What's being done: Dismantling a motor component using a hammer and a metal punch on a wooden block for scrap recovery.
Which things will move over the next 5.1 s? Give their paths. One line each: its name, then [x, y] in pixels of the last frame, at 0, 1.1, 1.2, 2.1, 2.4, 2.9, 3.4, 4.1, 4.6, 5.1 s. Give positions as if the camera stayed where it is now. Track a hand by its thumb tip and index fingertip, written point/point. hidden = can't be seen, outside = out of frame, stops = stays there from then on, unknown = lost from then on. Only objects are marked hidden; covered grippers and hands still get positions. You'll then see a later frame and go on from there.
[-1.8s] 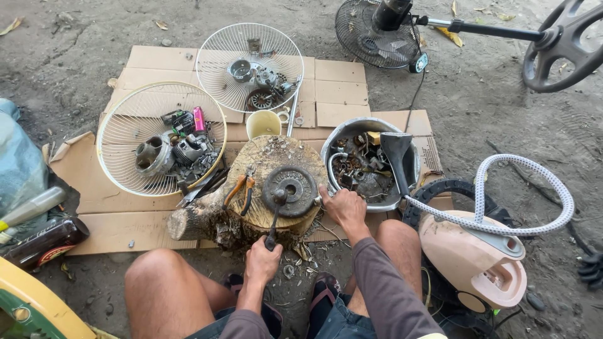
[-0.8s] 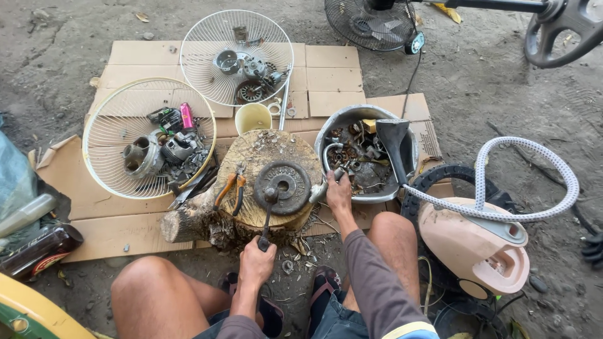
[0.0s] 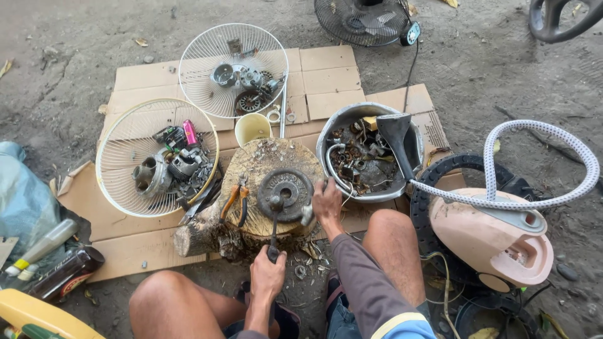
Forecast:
black-handled hammer: [274, 231] [277, 232] [279, 231] [295, 224] [284, 225] [290, 235] [295, 227] [274, 223] stops
left hand: [281, 253]/[279, 262] [284, 255]/[280, 264] [286, 255]/[282, 263] [296, 254]/[290, 245] [285, 245]/[281, 249] [293, 255]/[290, 264] [300, 250]/[297, 256] [280, 248]/[278, 256] stops
right hand: [322, 179]/[317, 183] [322, 183]/[322, 184] [322, 183]/[322, 185] [323, 182]/[324, 184] [322, 185]/[325, 187] [326, 180]/[324, 183] [324, 179]/[322, 184] [329, 187]/[324, 190] [313, 187]/[310, 186] [303, 192]/[298, 192]

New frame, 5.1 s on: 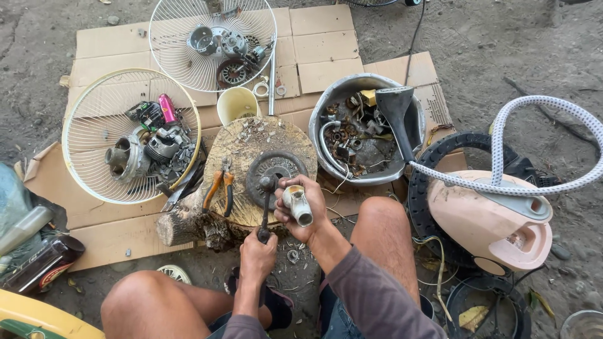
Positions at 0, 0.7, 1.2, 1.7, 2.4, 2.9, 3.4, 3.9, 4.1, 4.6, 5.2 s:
black-handled hammer: [265, 215] [262, 227] [264, 219] [265, 218] [266, 219] [266, 228] [269, 220] [271, 214] [272, 212] [271, 211] [273, 205]
silver metal faucet fitting: [298, 203] [298, 209] [291, 196] [275, 186] [265, 193] [269, 203] [265, 223] [239, 278] [244, 267] [314, 169] [309, 179]
left hand: [271, 237]/[270, 244] [271, 239]/[271, 233] [271, 237]/[271, 241] [271, 237]/[272, 242] [273, 235]/[274, 240] [276, 234]/[275, 240] [276, 235]/[273, 237] [276, 234]/[270, 228] [278, 233]/[271, 222] [275, 233]/[276, 239] [278, 227]/[278, 231]
right hand: [291, 182]/[285, 181] [277, 192]/[273, 192] [290, 181]/[283, 181] [278, 191]/[279, 165] [261, 212]/[262, 186] [257, 225]/[271, 224] [268, 231]/[279, 218] [257, 275]/[263, 255] [254, 262]/[263, 243] [314, 164]/[318, 165] [316, 186]/[323, 188]

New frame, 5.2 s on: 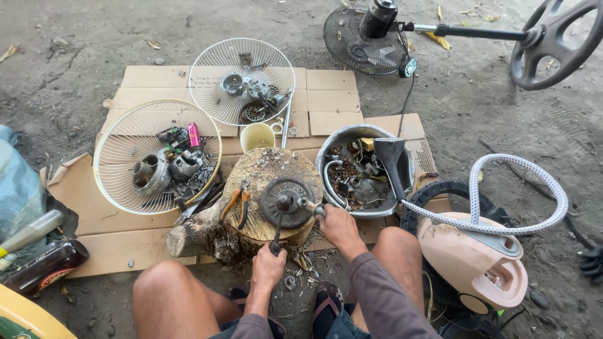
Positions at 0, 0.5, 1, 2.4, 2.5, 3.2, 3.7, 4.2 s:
black-handled hammer: [278, 229] [304, 226] [296, 228] [292, 219] [300, 212] [290, 218] [309, 205] [292, 224]
left hand: [281, 250]/[280, 255] [304, 246]/[302, 249] [301, 248]/[298, 254] [300, 242]/[298, 246] [304, 240]/[300, 237] [295, 243]/[294, 246] [316, 226]/[313, 220] [294, 248]/[293, 246]
right hand: [319, 215]/[326, 217] [317, 212]/[322, 214] [312, 211]/[317, 211] [322, 207]/[323, 205] [321, 207]/[322, 204] stops

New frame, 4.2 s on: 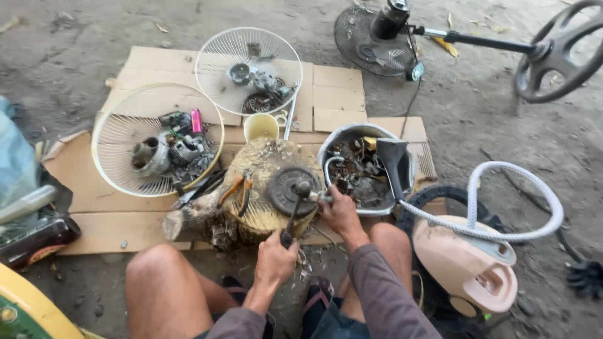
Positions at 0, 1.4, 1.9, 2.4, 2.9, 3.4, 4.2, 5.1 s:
black-handled hammer: [293, 217] [310, 225] [300, 208] [295, 255] [297, 223] [278, 268] [294, 184] [291, 205]
left hand: [294, 241]/[293, 239] [305, 243]/[300, 243] [298, 230]/[296, 236] [343, 222]/[327, 212] [299, 242]/[295, 247] [329, 220]/[327, 211] [297, 213]/[295, 215] [278, 231]/[278, 219]

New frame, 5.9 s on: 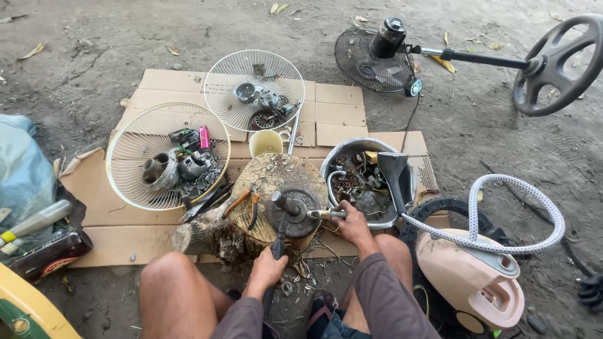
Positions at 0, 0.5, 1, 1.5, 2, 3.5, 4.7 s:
black-handled hammer: [281, 231] [277, 222] [303, 224] [249, 243] [284, 228] [299, 220] [289, 237]
left hand: [282, 260]/[279, 259] [279, 246]/[276, 248] [305, 252]/[302, 250] [328, 229]/[320, 218] [292, 258]/[290, 259] [302, 250]/[297, 252] [292, 262]/[286, 266]
right hand: [333, 221]/[335, 215] [330, 219]/[332, 214] [326, 219]/[329, 213] stops

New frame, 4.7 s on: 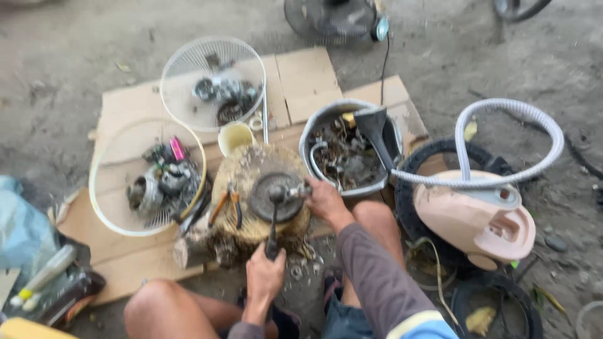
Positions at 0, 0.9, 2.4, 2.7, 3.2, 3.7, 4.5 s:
black-handled hammer: [273, 226] [216, 286] [283, 224] [284, 216] [273, 218] [251, 226] [251, 209]
left hand: [282, 250]/[278, 255] [262, 278]/[234, 291] [284, 242]/[283, 241] [290, 235]/[286, 233] [286, 243]/[281, 246] [269, 232]/[268, 237] [303, 212]/[286, 187]
right hand: [306, 195]/[306, 188] [305, 198]/[308, 193] [305, 196]/[302, 188] [304, 198]/[302, 189] [305, 194]/[302, 176] [304, 194]/[306, 188] [309, 196]/[315, 189]

